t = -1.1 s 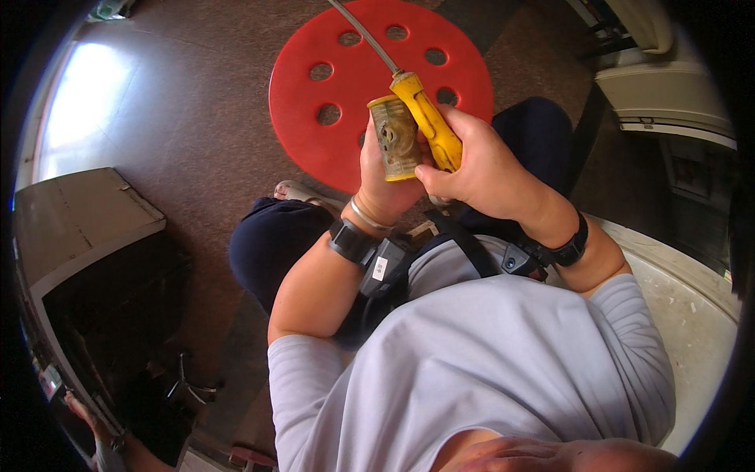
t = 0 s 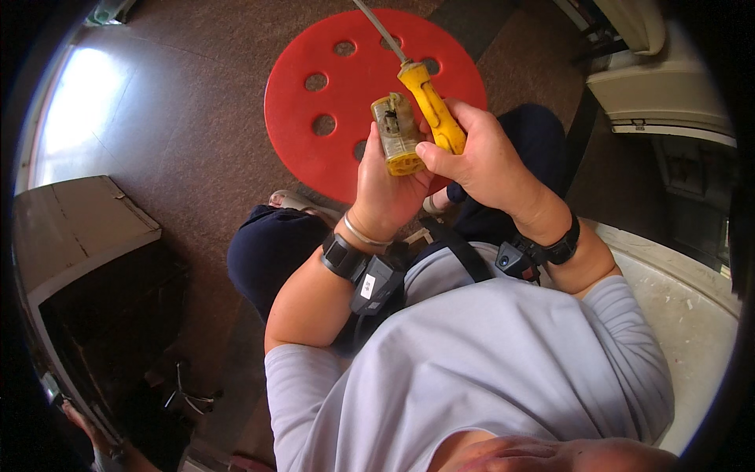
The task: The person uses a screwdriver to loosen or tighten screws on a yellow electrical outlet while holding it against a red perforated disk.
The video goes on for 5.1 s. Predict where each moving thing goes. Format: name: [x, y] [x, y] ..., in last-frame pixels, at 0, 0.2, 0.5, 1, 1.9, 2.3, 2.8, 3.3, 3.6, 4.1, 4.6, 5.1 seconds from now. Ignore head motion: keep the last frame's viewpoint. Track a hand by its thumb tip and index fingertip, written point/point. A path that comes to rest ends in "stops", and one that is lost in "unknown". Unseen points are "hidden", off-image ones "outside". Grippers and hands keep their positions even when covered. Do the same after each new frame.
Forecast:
yellow-handled screwdriver: [423, 90] [425, 87] [433, 75] [448, 57] [449, 60] [471, 51] [477, 54] [459, 64] stops
yellow multi-outlet plug adapter: [398, 135] [400, 135] [404, 130] [421, 120] [419, 122] [433, 114] [439, 129] [442, 134] [441, 135] [442, 136] [446, 145] [446, 151]
left hand: [377, 121]/[420, 107] [377, 123]/[419, 109] [380, 123]/[430, 111] [392, 125]/[447, 125] [397, 135]/[454, 152] [428, 138]/[435, 174] [438, 142]/[423, 113] [449, 156]/[422, 128] [451, 159]/[419, 130] [452, 159]/[421, 131] [448, 152]/[432, 133] [439, 141]/[433, 135]
right hand: [420, 151]/[423, 123] [423, 146]/[426, 125] [427, 128]/[431, 115] [438, 93]/[436, 95] [432, 106]/[437, 94] [445, 92]/[454, 80] [449, 110]/[457, 82] [452, 130]/[455, 97] [458, 135]/[451, 92] [462, 132]/[453, 94] [454, 125]/[455, 97] [450, 119]/[457, 107]

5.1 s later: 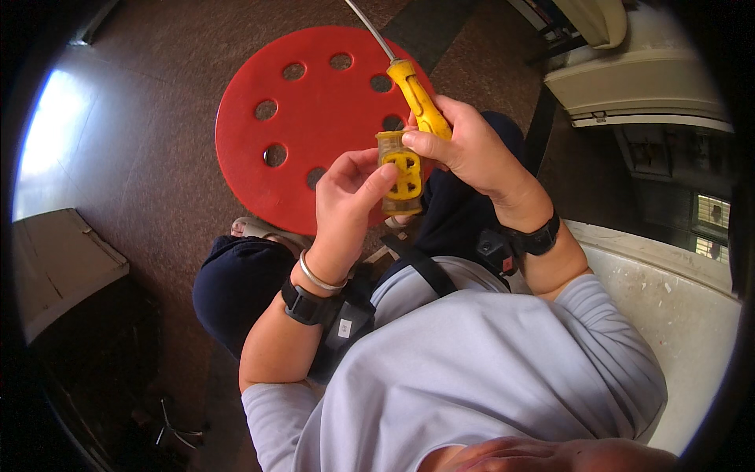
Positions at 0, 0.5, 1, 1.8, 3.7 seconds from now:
yellow-handled screwdriver: [409, 84] [412, 81] [422, 72] [423, 69] [416, 81]
left hand: [392, 164]/[387, 156] [390, 165]/[388, 166] [379, 163]/[389, 171] [362, 156]/[400, 156] [357, 148]/[402, 146]
right hand: [403, 140]/[410, 125] [401, 137]/[413, 117] [408, 133]/[418, 117] [410, 128]/[418, 115] [421, 139]/[423, 121]

